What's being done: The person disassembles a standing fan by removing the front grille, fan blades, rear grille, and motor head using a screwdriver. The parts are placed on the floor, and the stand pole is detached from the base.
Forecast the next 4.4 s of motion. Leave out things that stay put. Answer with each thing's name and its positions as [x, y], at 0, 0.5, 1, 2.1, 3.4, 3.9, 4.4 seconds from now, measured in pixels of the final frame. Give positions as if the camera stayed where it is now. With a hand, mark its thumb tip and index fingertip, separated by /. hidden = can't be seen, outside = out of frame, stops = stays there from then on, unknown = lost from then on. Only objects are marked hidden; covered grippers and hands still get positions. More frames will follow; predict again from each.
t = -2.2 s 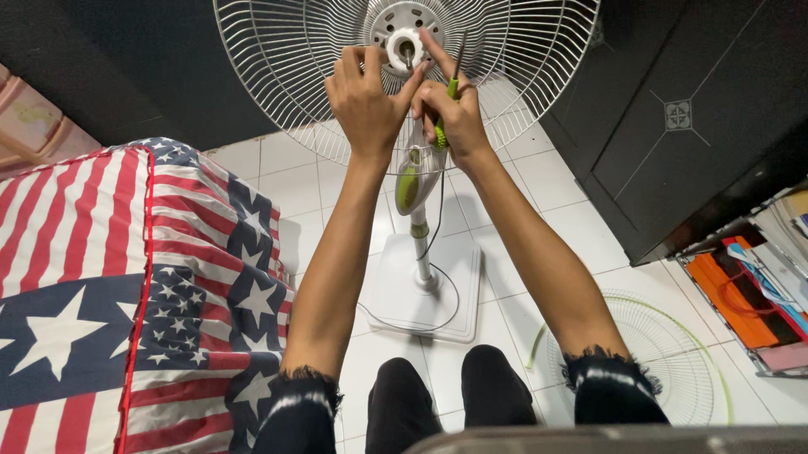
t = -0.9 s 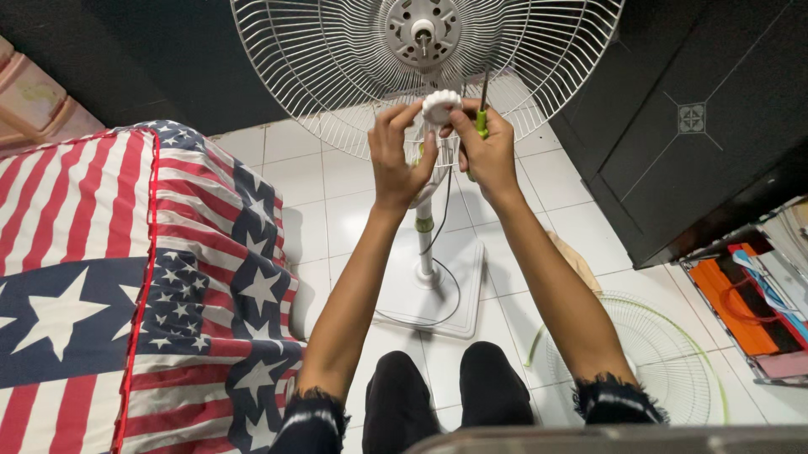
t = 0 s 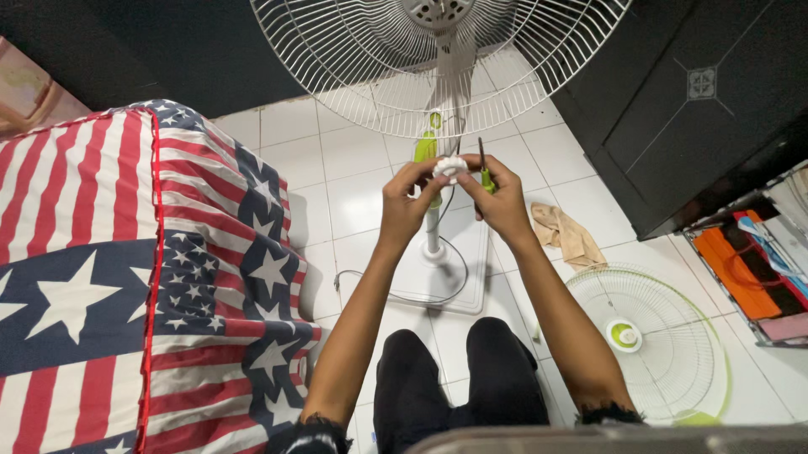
green-handled screwdriver: [486, 175] [566, 306] [660, 388] [623, 337] [630, 205] [637, 40] [626, 27]
white plastic lock nut: [449, 169] [535, 288] [629, 365] [632, 332] hidden [621, 339] [621, 339]
white wire rear grille: [438, 10] [438, 10] [438, 10] [438, 10] [438, 10] outside outside
left hand: [446, 179]/[441, 161] [527, 291]/[527, 278] [614, 377]/[625, 351] [537, 287]/[541, 282] [366, 191]/[363, 181] [304, 46]/[262, 24] [290, 40]/[293, 19]
right hand: [460, 178]/[459, 161] [554, 293]/[545, 287] [641, 374]/[637, 364] [625, 327]/[629, 332] [603, 186]/[612, 176] [597, 32]/[628, 8] [595, 31]/[608, 11]

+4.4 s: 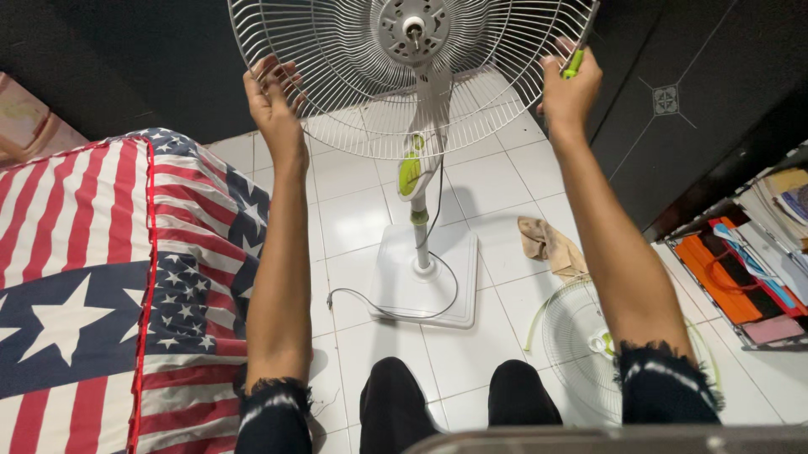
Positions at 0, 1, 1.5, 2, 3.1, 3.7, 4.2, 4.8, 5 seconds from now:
green-handled screwdriver: [576, 59] [639, 86] [656, 255] [705, 365] [649, 407] [643, 430] [567, 348] [552, 291] [547, 285]
white wire rear grille: [413, 29] [421, 48] [472, 201] [533, 265] [583, 293] [599, 311] [545, 277] [534, 243] [529, 236]
left hand: [272, 77]/[275, 59] [249, 102]/[259, 83] [338, 226]/[352, 215] [432, 263]/[427, 246] [427, 265]/[420, 254] [486, 303]/[476, 293] [443, 289]/[440, 282] [444, 253]/[448, 251] [446, 249]/[450, 247]
right hand: [549, 63]/[560, 46] [609, 72]/[609, 74] [636, 235]/[623, 223] [695, 343]/[674, 332] [649, 389]/[639, 383] [644, 414]/[635, 409] [567, 334]/[568, 335] [554, 279]/[559, 283] [547, 270]/[553, 275]

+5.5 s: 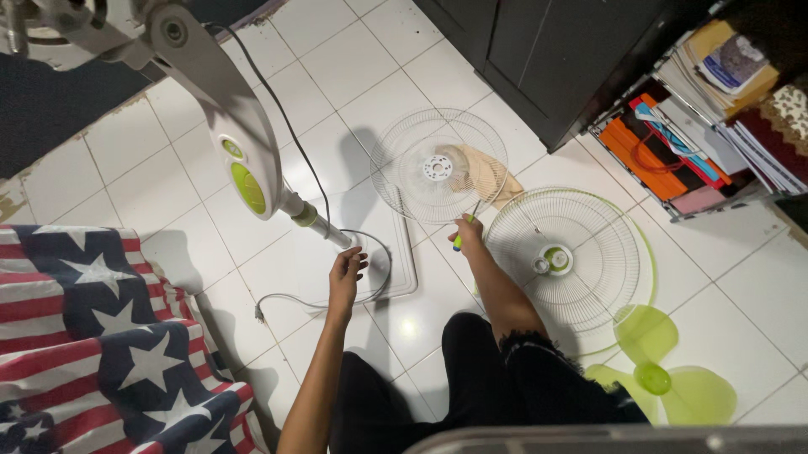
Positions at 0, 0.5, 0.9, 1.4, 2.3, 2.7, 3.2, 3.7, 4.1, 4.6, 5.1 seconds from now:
green-handled screwdriver: [467, 224] [518, 233] [517, 188] [511, 192] [544, 141] [569, 227] [648, 403] [659, 423] [707, 405] [517, 309] [471, 243]
white wire rear grille: [437, 168] [438, 165] [438, 165] [435, 167] [437, 176] [453, 175] stops
green three-blade fan propeller: [651, 378] [651, 378] [651, 378] [651, 378] [651, 378] [651, 378] [651, 378] [651, 373] [733, 346] [503, 229] [449, 171]
beige cloth: [482, 174] [482, 174] [482, 174] [474, 178] [532, 154] [541, 170] stops
left hand: [355, 256]/[360, 248] [401, 258]/[402, 252] [463, 249]/[457, 230] [467, 238]/[471, 224] [453, 244]/[453, 228] [466, 263]/[466, 244] [517, 344]/[522, 325] [512, 346]/[516, 333] [529, 342]/[529, 324] [459, 298]/[451, 281] [421, 255]/[415, 243]
right hand: [454, 215]/[462, 209] [502, 224]/[502, 222] [506, 177]/[503, 179] [494, 186]/[491, 188] [544, 153]/[557, 126] [562, 230]/[561, 212] [646, 389]/[641, 394] [648, 413]/[644, 419] [701, 391]/[699, 391] [505, 298]/[512, 283] [463, 232]/[465, 227]

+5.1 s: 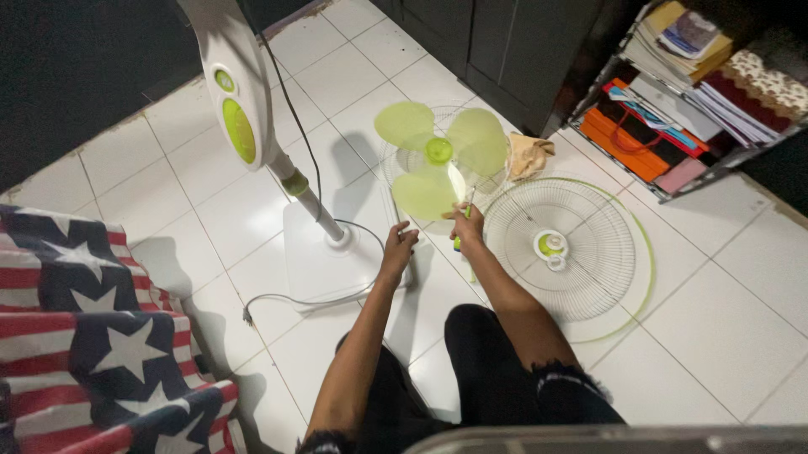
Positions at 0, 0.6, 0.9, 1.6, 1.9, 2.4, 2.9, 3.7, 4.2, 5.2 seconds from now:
green-handled screwdriver: [463, 221] [458, 203] [461, 207] [441, 206] [441, 241] [456, 261] [461, 276] [468, 283] [467, 290] [460, 294]
left hand: [415, 232]/[409, 223] [376, 226]/[380, 219] [383, 216]/[388, 206] [296, 196]/[279, 184] [276, 155]/[210, 144] [285, 146]/[223, 123] [282, 160]/[225, 109] [281, 112]/[216, 70] [272, 132]/[235, 73] [272, 169]/[228, 99]
right hand: [455, 210]/[457, 206] [448, 188]/[451, 185] [446, 198]/[457, 191] [424, 204]/[420, 194] [423, 245]/[422, 225] [441, 263]/[438, 241] [447, 279]/[443, 260] [457, 292]/[461, 259] [459, 300]/[460, 269] [458, 297]/[450, 281]

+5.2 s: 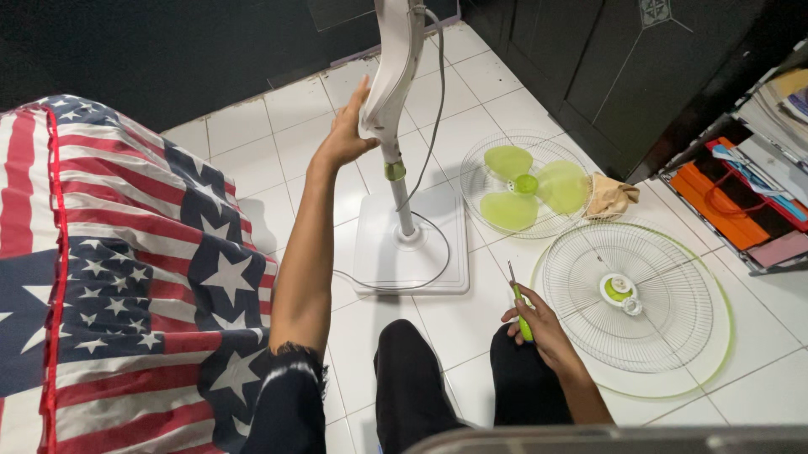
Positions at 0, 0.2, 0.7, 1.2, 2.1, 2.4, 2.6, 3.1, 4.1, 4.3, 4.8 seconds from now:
green-handled screwdriver: [519, 300] [514, 298] [505, 298] [500, 312] [455, 254] [447, 221] [435, 198] [412, 181] stops
left hand: [380, 148]/[364, 81] [398, 134]/[361, 68] [390, 104]/[378, 61] [373, 112]/[366, 73] [357, 126]/[361, 82] [359, 116]/[359, 82] [370, 131]/[359, 105] [361, 166]/[357, 155] [367, 136]/[378, 130] [369, 139]/[379, 133] [371, 141]/[380, 133]
right hand: [517, 301]/[511, 287] [513, 301]/[509, 288] [504, 308]/[502, 303] [501, 322]/[498, 314] [461, 270]/[458, 254] [452, 232]/[449, 226] [442, 207]/[437, 209] [424, 186]/[407, 192] [424, 187]/[406, 194] [416, 187]/[411, 194] [412, 188]/[419, 192]

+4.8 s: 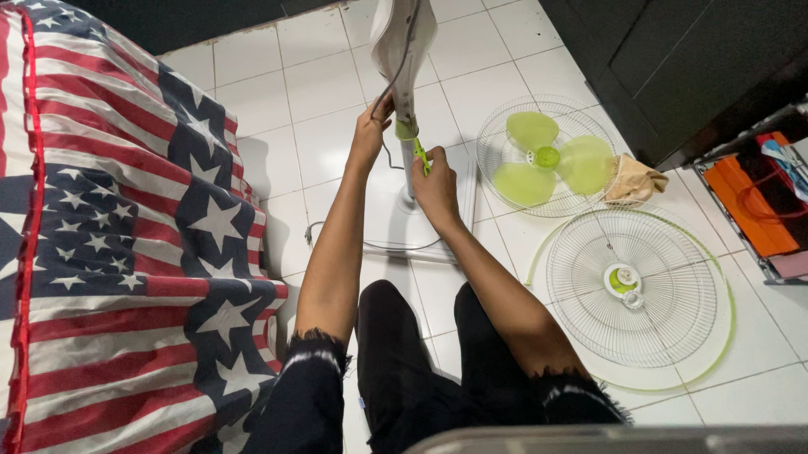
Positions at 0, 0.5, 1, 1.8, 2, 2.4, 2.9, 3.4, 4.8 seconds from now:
left hand: [380, 99]/[392, 90] [379, 98]/[390, 89] [377, 97]/[389, 90] [378, 100]/[390, 93] [381, 99]/[391, 92] [390, 103]/[397, 97] [391, 107]/[397, 97] [393, 107]/[396, 95] [392, 113]/[381, 115]
right hand: [417, 157]/[425, 161] [420, 157]/[426, 161] [421, 153]/[420, 161] [416, 148]/[421, 173] [425, 142]/[418, 162] [431, 146]/[412, 163] [426, 144]/[413, 161] [422, 154]/[421, 168] [418, 160]/[416, 169]

